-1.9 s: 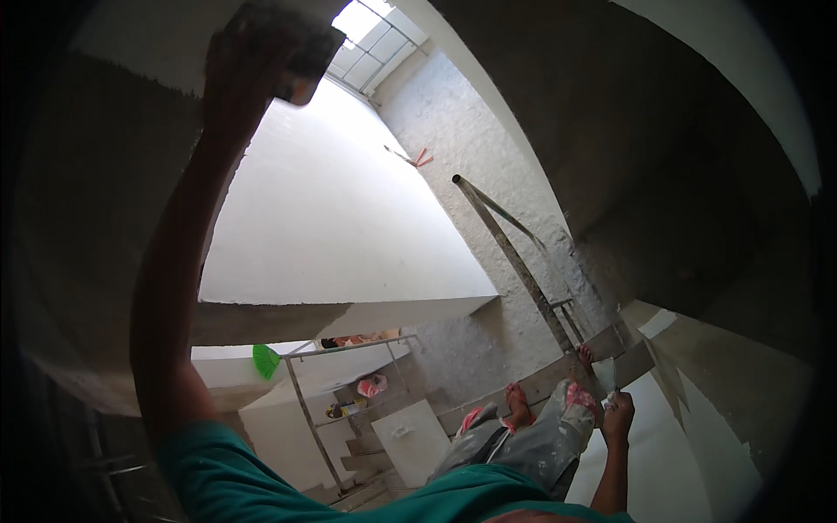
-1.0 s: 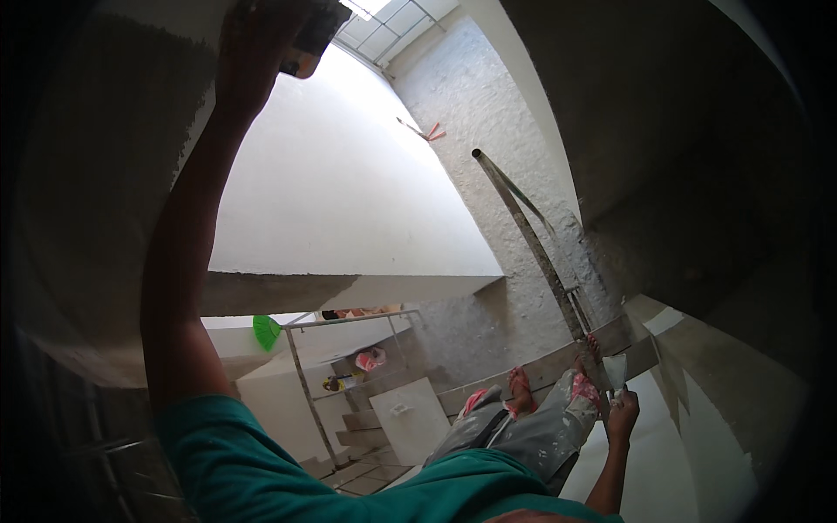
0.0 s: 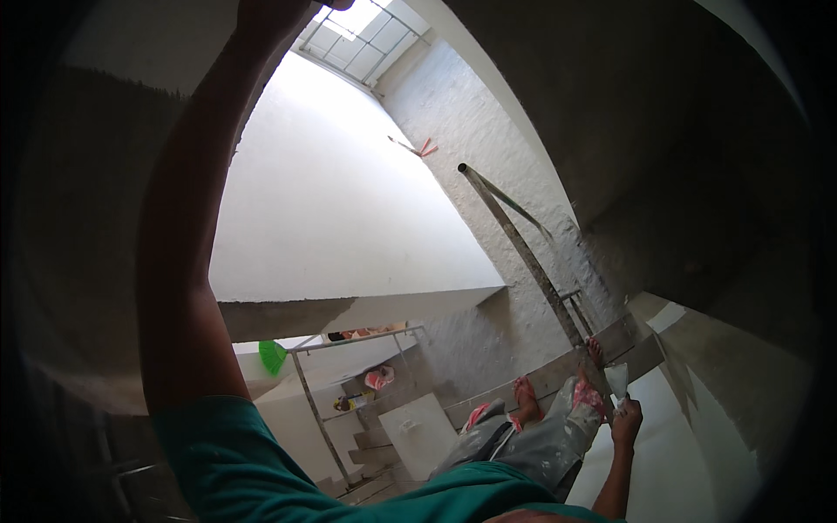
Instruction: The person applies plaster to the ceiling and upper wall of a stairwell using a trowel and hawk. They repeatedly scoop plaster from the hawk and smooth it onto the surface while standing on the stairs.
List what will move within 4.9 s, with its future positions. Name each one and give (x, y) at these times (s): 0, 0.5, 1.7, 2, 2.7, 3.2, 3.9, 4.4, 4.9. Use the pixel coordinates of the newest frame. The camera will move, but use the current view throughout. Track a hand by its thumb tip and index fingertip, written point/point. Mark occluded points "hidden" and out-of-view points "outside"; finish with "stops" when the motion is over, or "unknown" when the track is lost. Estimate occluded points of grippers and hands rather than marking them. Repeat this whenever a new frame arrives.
wide steel scraper with yellow-black grip: (333, 3) (266, 81) (360, 388) (364, 402) (349, 434) (226, 270) outside outside outside
triangular putty knife: (617, 383) (611, 375) (426, 394) (412, 396) (380, 402) (568, 379) (617, 389) stops
left hand: outside (244, 79)/(261, 48) (377, 425)/(367, 396) (371, 413)/(355, 394) (343, 447)/(351, 424) (232, 311)/(220, 273) outside outside outside
right hand: (618, 412)/(624, 402) (613, 403)/(618, 392) (440, 435)/(450, 398) (444, 431)/(435, 392) (406, 409)/(365, 402) (579, 405)/(578, 392) (616, 418)/(622, 406) stops

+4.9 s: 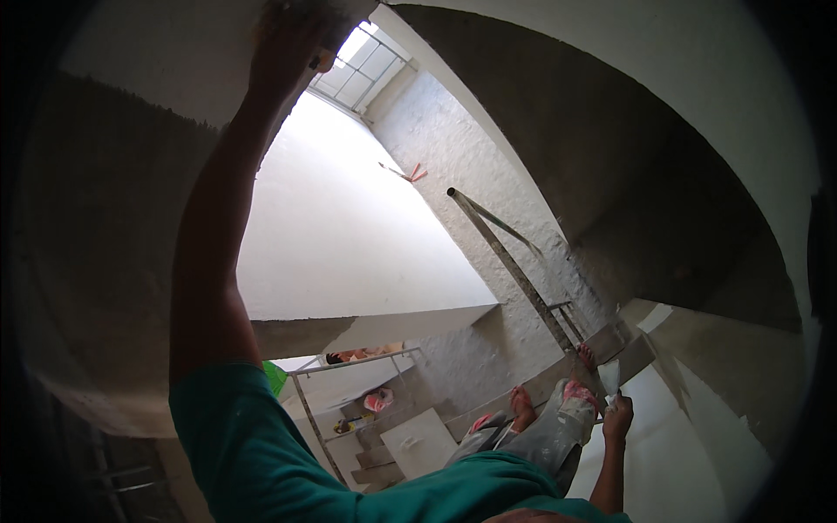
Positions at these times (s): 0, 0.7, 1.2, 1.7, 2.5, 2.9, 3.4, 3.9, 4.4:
wide steel scraper with yellow-black grip: (333, 29) (359, 43) (355, 53) (297, 110) (308, 77) (349, 39) (318, 78) (262, 169) (342, 359)
triangular putty knife: (609, 380) (612, 382) (613, 386) (601, 390) (602, 391) (613, 396) (606, 392) (596, 392) (479, 382)
left hand: (318, 34)/(341, 9) (341, 39)/(360, 12) (338, 38)/(345, 15) (280, 123)/(283, 90) (290, 84)/(308, 55) (331, 40)/(333, 16) (296, 90)/(300, 54) (248, 177)/(254, 150) (353, 388)/(339, 376)
right hand: (613, 407)/(617, 394) (615, 409)/(619, 399) (612, 413)/(619, 400) (599, 418)/(607, 405) (604, 415)/(607, 409) (613, 420)/(617, 412) (607, 415)/(609, 409) (596, 419)/(601, 412) (486, 417)/(493, 400)

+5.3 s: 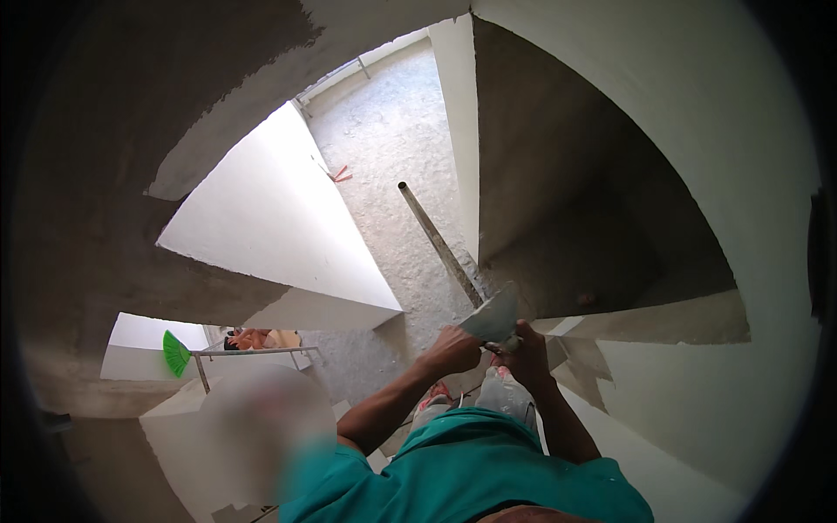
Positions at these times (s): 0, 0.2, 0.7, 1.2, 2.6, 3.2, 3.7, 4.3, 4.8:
wide steel scraper with yellow-black grip: (490, 346) (515, 334) (562, 339) (563, 336) (560, 340) (560, 340) (559, 336) (502, 343) (451, 153)
triangular putty knife: (496, 320) (561, 303) (602, 303) (603, 300) (599, 303) (598, 303) (598, 299) (507, 292) (618, 293)
left hand: (478, 349)/(484, 338) (479, 284)/(478, 266) (404, 48)/(387, 12) (401, 41)/(384, 5) (408, 41)/(387, 5) (409, 39)/(389, 6) (444, 200)/(430, 211) (495, 360)/(503, 334) (436, 162)/(444, 157)
right hand: (486, 349)/(505, 329) (538, 330)/(556, 318) (582, 329)/(593, 318) (582, 326)/(595, 316) (579, 331)/(592, 318) (577, 329)/(591, 320) (578, 327)/(591, 319) (511, 326)/(520, 307) (595, 324)/(609, 319)

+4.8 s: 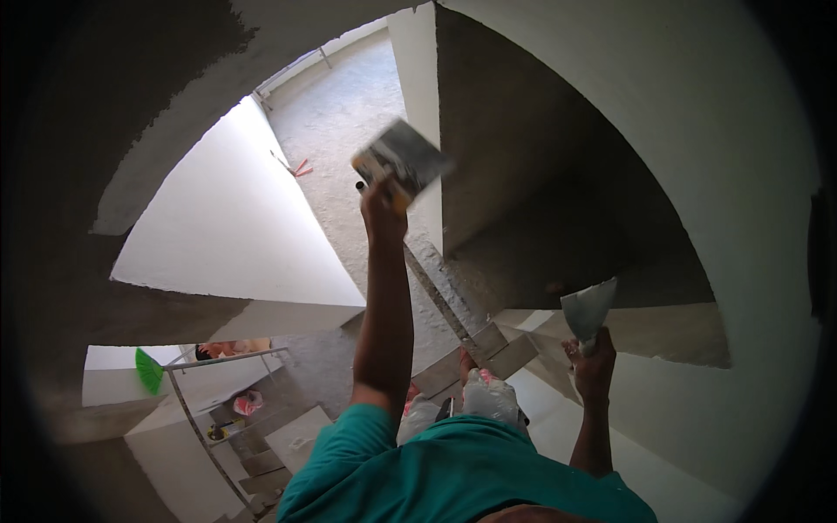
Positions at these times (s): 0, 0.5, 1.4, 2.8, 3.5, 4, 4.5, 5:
wide steel scraper with yellow-black grip: (400, 162) (398, 41) (430, 226) (232, 140) (334, 59) (398, 33) (410, 228) (371, 327)
triangular putty knife: (588, 311) (576, 338) (494, 273) (514, 344) (525, 347) (534, 351) (493, 302) (411, 333)
left hand: (384, 174)/(393, 167) (383, 49)/(374, 43) (391, 220)/(402, 203) (217, 159)/(216, 150) (320, 67)/(311, 62) (396, 41)/(378, 33) (379, 222)/(397, 208) (349, 324)/(362, 312)
right hand: (564, 344)/(579, 338) (561, 366)/(573, 360) (500, 307)/(511, 289) (515, 373)/(520, 360) (525, 376)/(533, 368) (531, 378)/(539, 370) (500, 338)/(507, 321) (440, 358)/(439, 336)

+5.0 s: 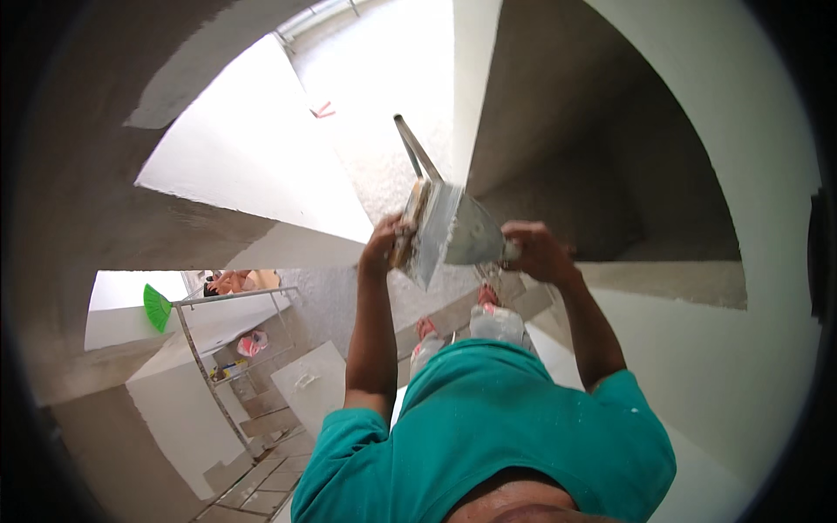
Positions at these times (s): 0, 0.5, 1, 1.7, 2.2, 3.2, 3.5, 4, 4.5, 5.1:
wide steel scraper with yellow-black grip: (426, 231) (368, 290) (362, 374) (348, 368) (364, 369) (379, 363) (378, 354) (384, 349) (389, 361) (424, 437)
triangular putty knife: (473, 235) (488, 267) (480, 291) (463, 308) (501, 278) (526, 234) (531, 227) (533, 230) (526, 231) (465, 287)
left hand: (407, 226)/(417, 217) (359, 294)/(363, 292) (362, 370)/(360, 376) (351, 372)/(347, 374) (365, 376)/(361, 379) (381, 368)/(377, 372) (382, 365)/(377, 368) (386, 361)/(383, 363) (397, 370)/(395, 370) (423, 439)/(426, 439)
right hand: (500, 263)/(500, 240) (494, 298)/(503, 290) (484, 324)/(502, 317) (469, 344)/(483, 328) (501, 317)/(518, 291) (527, 269)/(543, 253) (535, 260)/(544, 245) (536, 259)/(546, 250) (534, 259)/(535, 254) (482, 302)/(479, 298)

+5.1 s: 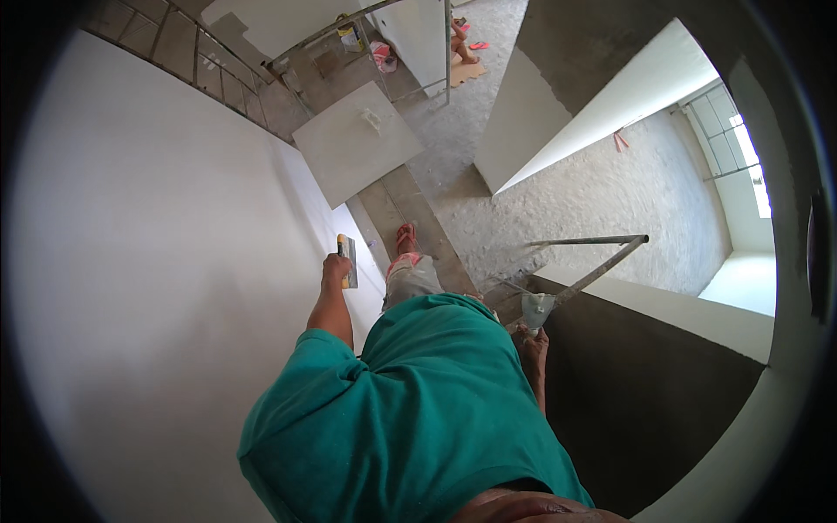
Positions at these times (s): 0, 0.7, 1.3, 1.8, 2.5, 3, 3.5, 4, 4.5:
wide steel scraper with yellow-black grip: (347, 261) (321, 180) (319, 187) (348, 162) (335, 117) (350, 112) (363, 104) (363, 128) (370, 147)
triangular putty knife: (536, 311) (469, 247) (457, 223) (444, 193) (443, 161) (449, 165) stops
left hand: (346, 262)/(343, 263) (318, 183)/(320, 185) (317, 189)/(316, 193) (343, 166)/(345, 165) (333, 123)/(333, 121) (347, 116)/(348, 113) (359, 108)/(358, 107) (356, 127)/(362, 126) (364, 148)/(369, 143)
right hand: (522, 328)/(523, 324) (454, 272)/(458, 263) (449, 243)/(453, 239) (433, 205)/(439, 203) (434, 170)/(438, 169) (437, 174)/(443, 174) (439, 176)/(443, 176) stops

